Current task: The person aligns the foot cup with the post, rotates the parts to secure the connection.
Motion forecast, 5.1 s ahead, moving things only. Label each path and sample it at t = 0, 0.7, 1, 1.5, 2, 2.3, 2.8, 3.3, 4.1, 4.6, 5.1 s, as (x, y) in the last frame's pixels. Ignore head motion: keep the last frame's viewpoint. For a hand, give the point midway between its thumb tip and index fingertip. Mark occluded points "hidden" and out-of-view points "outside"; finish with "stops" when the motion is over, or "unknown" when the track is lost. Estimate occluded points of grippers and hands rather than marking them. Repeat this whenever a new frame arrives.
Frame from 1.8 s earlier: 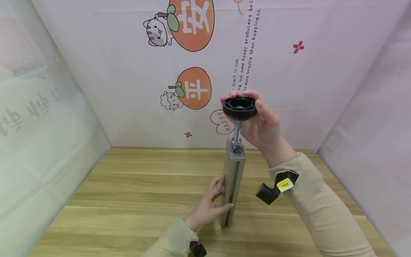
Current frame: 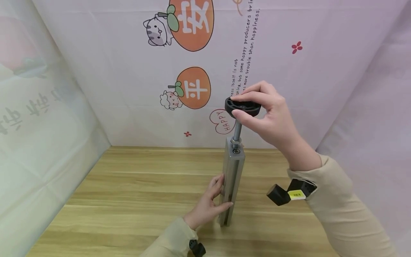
right hand: (239, 107) (241, 104) (246, 104) (248, 99) (252, 93) (254, 96) (250, 99) (246, 105) (237, 108) (232, 105) (237, 104)

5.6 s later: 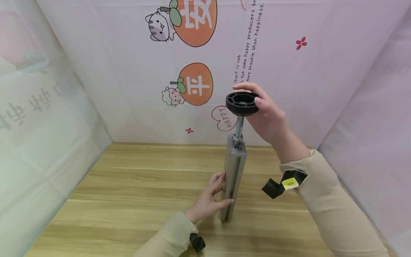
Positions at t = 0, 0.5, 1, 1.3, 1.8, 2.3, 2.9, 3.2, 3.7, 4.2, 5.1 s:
right hand: (248, 93) (255, 91) (254, 92) (256, 94) (255, 97) (255, 100) (244, 105) (240, 105) (238, 104) (255, 97) (249, 94)

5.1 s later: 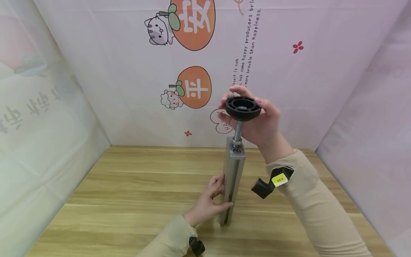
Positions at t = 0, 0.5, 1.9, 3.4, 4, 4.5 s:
right hand: (248, 97) (249, 101) (245, 106) (237, 105) (248, 103) (257, 93)

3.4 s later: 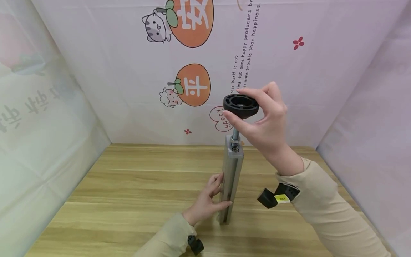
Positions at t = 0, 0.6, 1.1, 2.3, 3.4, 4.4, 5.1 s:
right hand: (235, 103) (245, 101) (255, 91) (254, 96) (250, 99) (243, 101) (237, 104)

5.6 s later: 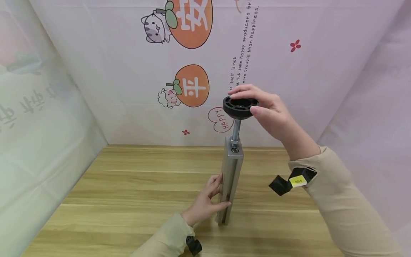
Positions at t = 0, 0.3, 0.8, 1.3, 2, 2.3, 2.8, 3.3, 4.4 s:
right hand: (244, 103) (250, 93) (253, 98) (252, 101) (244, 103) (241, 105) (234, 108) (234, 109) (251, 91)

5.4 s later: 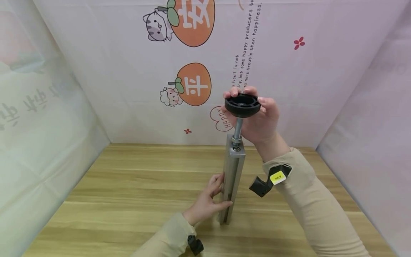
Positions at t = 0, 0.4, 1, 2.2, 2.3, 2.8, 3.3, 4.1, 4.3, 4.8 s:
right hand: (256, 98) (255, 98) (251, 100) (234, 105) (233, 106) (253, 100) (249, 88) (251, 92) (250, 94) (248, 95)

